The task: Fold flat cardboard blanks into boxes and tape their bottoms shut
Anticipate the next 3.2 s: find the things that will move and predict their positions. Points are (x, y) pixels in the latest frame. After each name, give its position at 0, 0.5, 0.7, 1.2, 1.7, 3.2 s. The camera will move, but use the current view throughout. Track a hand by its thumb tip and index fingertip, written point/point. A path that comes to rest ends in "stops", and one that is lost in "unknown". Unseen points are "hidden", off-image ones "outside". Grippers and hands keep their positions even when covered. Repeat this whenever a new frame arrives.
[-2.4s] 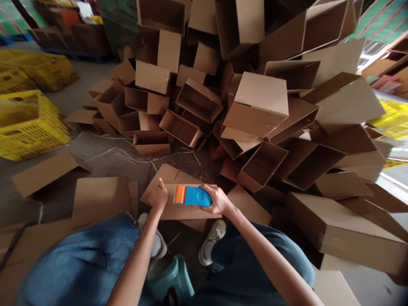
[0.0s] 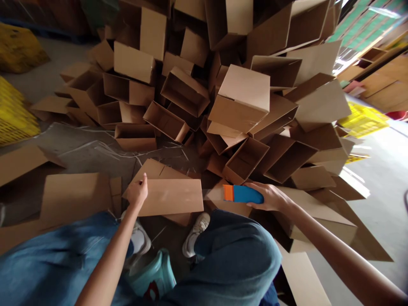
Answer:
blue and orange tape dispenser: (243, 194) (234, 191) (229, 191) (212, 193) (211, 195) (230, 203)
right hand: (248, 201)/(241, 183) (239, 197)/(233, 183) (235, 197)/(230, 183) (216, 199)/(215, 189) (216, 199)/(215, 190) (168, 175)/(166, 161)

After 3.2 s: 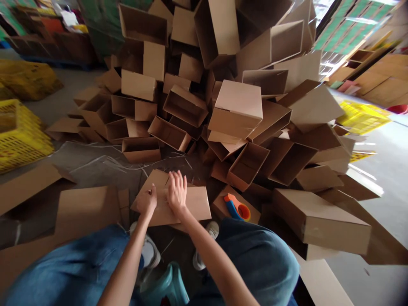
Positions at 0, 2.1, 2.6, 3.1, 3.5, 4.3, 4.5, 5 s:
left hand: (152, 186)/(151, 196) (161, 185)/(151, 184) (162, 185)/(151, 182) (167, 199)/(158, 199) (167, 198)/(155, 198) (167, 198)/(153, 196) (173, 197)/(144, 188) (169, 198)/(151, 192)
right hand: (174, 183)/(172, 170) (205, 182)/(208, 180) (179, 199)/(205, 184) (179, 200)/(205, 184) (180, 199)/(205, 183) (187, 198)/(207, 190) (188, 197)/(203, 193) (198, 199)/(199, 194)

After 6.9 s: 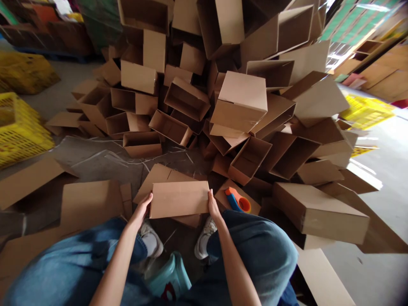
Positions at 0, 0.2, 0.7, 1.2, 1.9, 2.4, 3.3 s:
left hand: (153, 192)/(158, 193) (152, 192)/(158, 192) (164, 194)/(160, 193) unknown

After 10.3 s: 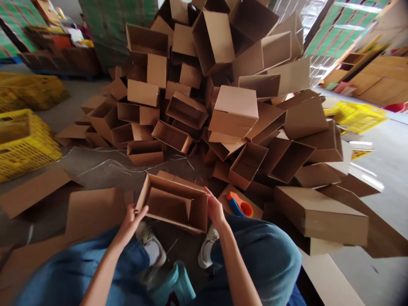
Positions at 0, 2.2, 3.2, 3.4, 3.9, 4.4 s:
right hand: (206, 195)/(203, 187) (201, 197)/(205, 192) (164, 214)/(177, 217) (166, 213)/(174, 210) (170, 213)/(178, 181) (175, 229)/(176, 189)

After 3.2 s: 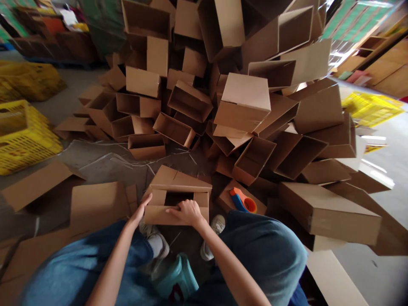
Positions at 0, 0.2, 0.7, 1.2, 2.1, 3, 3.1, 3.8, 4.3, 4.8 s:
left hand: (153, 191)/(156, 193) (159, 198)/(159, 195) (163, 200)/(160, 192) (163, 200)/(147, 188) (160, 195)/(154, 186) (159, 195)/(156, 189) (159, 194)/(156, 189) (159, 195)/(155, 184) (163, 201)/(157, 187) (165, 201)/(159, 190)
right hand: (167, 210)/(179, 212) (169, 209)/(177, 206) (173, 210)/(181, 178) (178, 225)/(179, 185) (178, 208)/(175, 204) (207, 199)/(207, 193) (207, 199)/(209, 193) (207, 199)/(206, 190) (207, 196)/(208, 187) (207, 196)/(205, 190)

